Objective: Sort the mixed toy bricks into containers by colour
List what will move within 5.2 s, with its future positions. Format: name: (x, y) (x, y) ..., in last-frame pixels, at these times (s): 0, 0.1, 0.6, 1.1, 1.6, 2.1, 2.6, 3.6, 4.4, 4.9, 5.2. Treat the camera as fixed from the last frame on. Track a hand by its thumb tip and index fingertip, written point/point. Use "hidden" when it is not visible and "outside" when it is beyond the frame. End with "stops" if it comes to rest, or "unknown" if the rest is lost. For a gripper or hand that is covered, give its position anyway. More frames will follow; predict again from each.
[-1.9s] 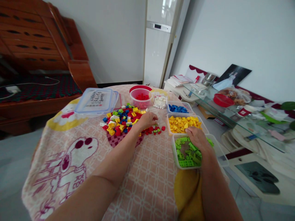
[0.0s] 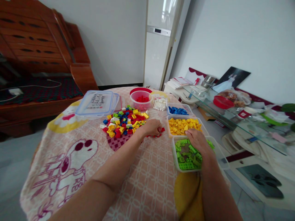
left hand: (157, 135)/(159, 135) (156, 135)/(159, 135) (166, 132)/(170, 131) (153, 122)/(156, 120) (156, 122)/(157, 122) (177, 138)/(184, 137) (144, 121)/(149, 122) (163, 126)/(166, 126) (155, 122)/(157, 123) (153, 127)/(156, 127) (156, 124)/(157, 124)

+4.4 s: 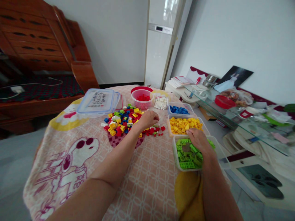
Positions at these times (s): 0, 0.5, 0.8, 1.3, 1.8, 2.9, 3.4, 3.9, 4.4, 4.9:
small green brick: hidden hidden (158, 121) (183, 141) hidden hidden hidden hidden hidden hidden
small green brick: hidden hidden hidden hidden hidden (154, 122) (163, 123) (183, 140) hidden hidden
left hand: (156, 121)/(158, 122) (154, 126)/(157, 126) (157, 123)/(158, 123) (181, 141)/(183, 142) (154, 120)/(155, 121) (152, 124)/(153, 123) (163, 124)/(163, 123) (181, 143)/(184, 141) (148, 118)/(150, 118) (149, 122)/(151, 123)

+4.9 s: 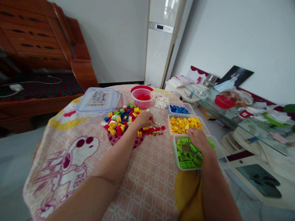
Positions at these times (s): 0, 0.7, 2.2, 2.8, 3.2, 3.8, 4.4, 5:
left hand: (149, 122)/(151, 122) (177, 137)/(181, 138) (165, 127)/(169, 127) (158, 121)/(160, 122) (147, 124)/(146, 124) (157, 120)/(160, 121) (176, 134)/(179, 135) (148, 120)/(149, 121)

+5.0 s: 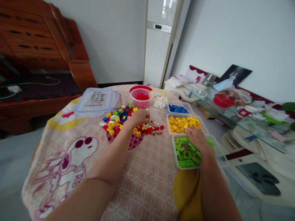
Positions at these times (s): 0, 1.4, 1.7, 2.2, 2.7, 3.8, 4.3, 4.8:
small green brick: (157, 129) (157, 129) (157, 129) (157, 129) (157, 128) (185, 139) hidden hidden
left hand: (147, 120)/(148, 121) (167, 129)/(169, 130) (154, 125)/(155, 126) (153, 130)/(156, 131) (155, 130)/(157, 130) (181, 142)/(182, 143) (156, 120)/(157, 120) (154, 125)/(155, 123)

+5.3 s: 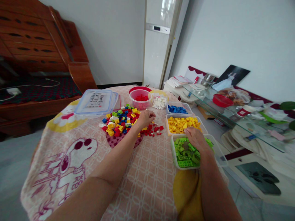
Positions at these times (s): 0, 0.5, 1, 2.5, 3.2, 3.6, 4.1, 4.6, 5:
small white brick: (154, 118) (155, 99) hidden hidden hidden hidden hidden hidden hidden
small white brick: hidden hidden hidden hidden (158, 135) (158, 135) (157, 127) (157, 107) hidden
left hand: (153, 118)/(155, 118) (154, 103)/(156, 96) (160, 132)/(162, 131) (158, 127)/(160, 124) (144, 103)/(146, 101) (151, 118)/(154, 118) (156, 125)/(158, 126) (157, 108)/(157, 109) (156, 113)/(156, 115)

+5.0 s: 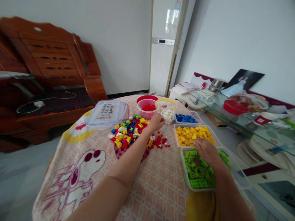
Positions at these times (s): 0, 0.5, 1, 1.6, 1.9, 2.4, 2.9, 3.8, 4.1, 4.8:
left hand: (163, 123)/(164, 124) (165, 117)/(166, 115) (165, 130)/(167, 131) (167, 133)/(170, 133) (165, 122)/(168, 119) (162, 119)/(164, 116) (149, 131)/(151, 131) (151, 134)/(151, 132) (152, 130)/(152, 130) (155, 114)/(157, 113)

